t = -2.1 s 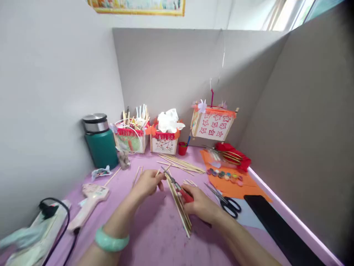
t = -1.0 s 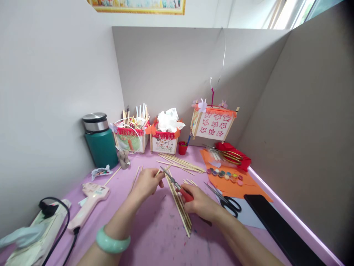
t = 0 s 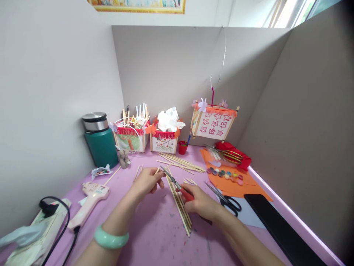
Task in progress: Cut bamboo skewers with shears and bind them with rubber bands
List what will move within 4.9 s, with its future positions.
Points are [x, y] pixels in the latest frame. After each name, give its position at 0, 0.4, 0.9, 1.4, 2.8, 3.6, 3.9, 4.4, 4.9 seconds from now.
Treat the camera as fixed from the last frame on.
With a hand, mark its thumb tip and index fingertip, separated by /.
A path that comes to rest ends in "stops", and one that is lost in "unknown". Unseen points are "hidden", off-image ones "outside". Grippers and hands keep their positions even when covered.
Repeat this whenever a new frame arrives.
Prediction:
red-handled shears: [181, 191] [187, 189] [188, 187] [189, 188] [192, 190] [181, 187] [181, 187] [182, 189] [193, 178]
bamboo skewer: [161, 173] [165, 172] [142, 183] [142, 184] [153, 177] [155, 172] [157, 172] [156, 173] [130, 162]
bamboo skewer: [157, 172] [158, 173] [157, 172] [156, 170] [154, 169] [155, 168] [156, 168] [155, 168] [130, 156]
left hand: [166, 171]/[166, 178] [168, 171]/[165, 179] [166, 169]/[163, 177] [166, 167]/[159, 178] [165, 165]/[162, 174] [165, 167]/[165, 168] [165, 167]/[165, 170] [164, 167]/[162, 172] [135, 155]/[136, 155]
right hand: [186, 211]/[183, 200] [188, 209]/[185, 197] [191, 207]/[186, 195] [195, 210]/[181, 193] [196, 178]/[183, 190] [188, 205]/[182, 174] [190, 207]/[181, 177] [189, 205]/[177, 185] [194, 191]/[191, 171]

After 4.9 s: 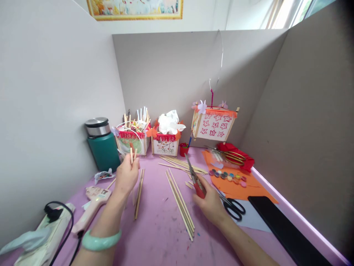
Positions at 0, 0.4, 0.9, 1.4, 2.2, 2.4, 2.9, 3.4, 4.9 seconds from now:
bamboo skewer: [131, 166] [128, 187] [131, 195] stops
bamboo skewer: [132, 159] hidden hidden hidden hidden hidden hidden [169, 204] [161, 175]
bamboo skewer: hidden hidden hidden hidden hidden hidden hidden [179, 206] [162, 170]
left hand: [137, 158]/[138, 158] [134, 175]/[135, 170] [171, 186]/[170, 188] [136, 179]/[139, 176] [129, 184]/[131, 181] [130, 183]/[131, 181] [164, 183]/[162, 183] [173, 189]/[170, 190] [165, 168]/[168, 162]
right hand: [197, 194]/[193, 173] [195, 196]/[191, 174] [195, 197]/[190, 175] [194, 197]/[189, 176] [194, 198]/[189, 177] [194, 199]/[189, 178] [194, 200]/[188, 178] [194, 199]/[189, 179] [195, 196]/[191, 175]

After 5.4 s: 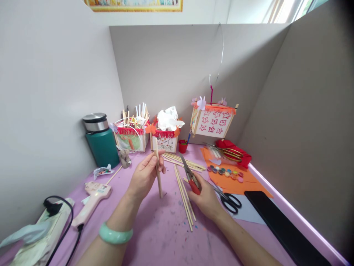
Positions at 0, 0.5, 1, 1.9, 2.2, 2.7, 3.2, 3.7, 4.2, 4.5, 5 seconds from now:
red-handled shears: [191, 178] [190, 179] [190, 179] [189, 178] [195, 174] [194, 165] [192, 166] [190, 167] [192, 168] [191, 166] [190, 162]
bamboo skewer: [159, 175] [160, 175] [160, 175] [164, 175] [163, 175] [162, 178] [162, 180] [162, 181] [163, 181] [163, 180] [163, 178]
bamboo skewer: [158, 169] [160, 169] [161, 169] [165, 169] [164, 168] [164, 170] [165, 171] [165, 172] [166, 173] [166, 172] [165, 170]
left hand: [157, 157]/[164, 151] [159, 157]/[166, 150] [160, 156]/[166, 153] [168, 157]/[172, 155] [168, 156]/[171, 156] [166, 154]/[171, 160] [170, 155]/[173, 162] [170, 156]/[173, 163] [171, 157]/[173, 165] [170, 156]/[171, 166] [170, 154]/[173, 162]
right hand: [191, 192]/[188, 171] [190, 191]/[187, 171] [190, 192]/[187, 171] [190, 192]/[186, 171] [195, 187]/[191, 164] [213, 180]/[194, 156] [211, 180]/[192, 157] [212, 183]/[190, 161] [208, 176]/[194, 163] [206, 176]/[193, 163] [206, 172]/[191, 158]

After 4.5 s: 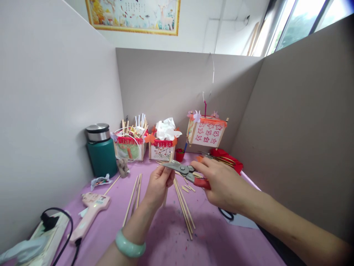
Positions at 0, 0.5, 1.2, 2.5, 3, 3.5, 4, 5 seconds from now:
red-handled shears: [191, 174] [190, 170] [191, 172] [187, 194] stops
bamboo skewer: [166, 188] [166, 185] [167, 186] [162, 182] [164, 182] [163, 182] stops
left hand: [172, 165]/[173, 174] [171, 162]/[174, 170] [172, 164]/[174, 172] [172, 177]/[170, 186] [169, 179]/[170, 186] stops
right hand: [204, 182]/[193, 171] [204, 179]/[191, 166] [205, 181]/[192, 169] [194, 212]/[180, 192] [193, 209]/[180, 197] [194, 214]/[181, 197] [193, 212]/[182, 202] [192, 212]/[182, 203]

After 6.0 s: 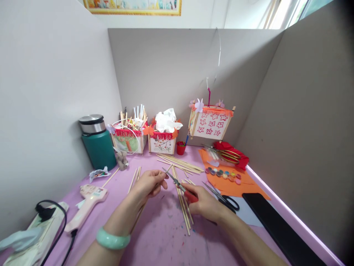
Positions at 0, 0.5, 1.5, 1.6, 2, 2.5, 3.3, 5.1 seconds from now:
red-handled shears: [184, 190] [186, 188] [190, 187] [191, 187] [192, 185] [193, 187] [184, 186] [196, 178]
bamboo skewer: [145, 205] [145, 208] [146, 203] [145, 203] [144, 203] [143, 204] [143, 203] [125, 202]
bamboo skewer: [164, 176] [156, 188] [166, 176] [167, 176] [167, 175] [163, 173] [161, 171] [123, 193]
left hand: [168, 173]/[167, 178] [167, 175]/[169, 179] [171, 173]/[172, 179] [171, 173]/[172, 178] [171, 173]/[171, 179] [168, 169]/[169, 174] [169, 169]/[168, 173] [135, 169]/[134, 162]
right hand: [191, 209]/[178, 196] [193, 212]/[181, 198] [194, 209]/[186, 195] [195, 209]/[186, 195] [204, 206]/[184, 189] [197, 184]/[187, 184] [192, 205]/[182, 176] [196, 193]/[190, 173]

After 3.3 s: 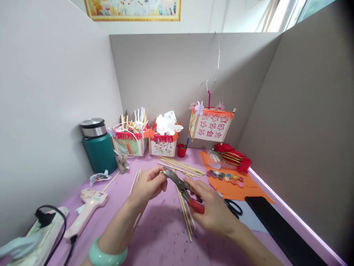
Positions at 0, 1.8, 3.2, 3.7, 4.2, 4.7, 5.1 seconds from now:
red-handled shears: [185, 191] [197, 182] [196, 185] stops
bamboo skewer: [143, 208] [126, 207] [169, 202] [154, 212] [154, 211] [173, 185] [162, 191]
bamboo skewer: [161, 176] [123, 197] [131, 198] stops
left hand: [169, 173]/[168, 177] [135, 173]/[135, 165] [178, 181]/[174, 179] [169, 181]/[171, 185] [171, 182]/[172, 183] [179, 188]/[183, 190] [174, 205]/[175, 210]
right hand: [193, 210]/[183, 180] [197, 197]/[191, 176] [198, 200]/[190, 179] stops

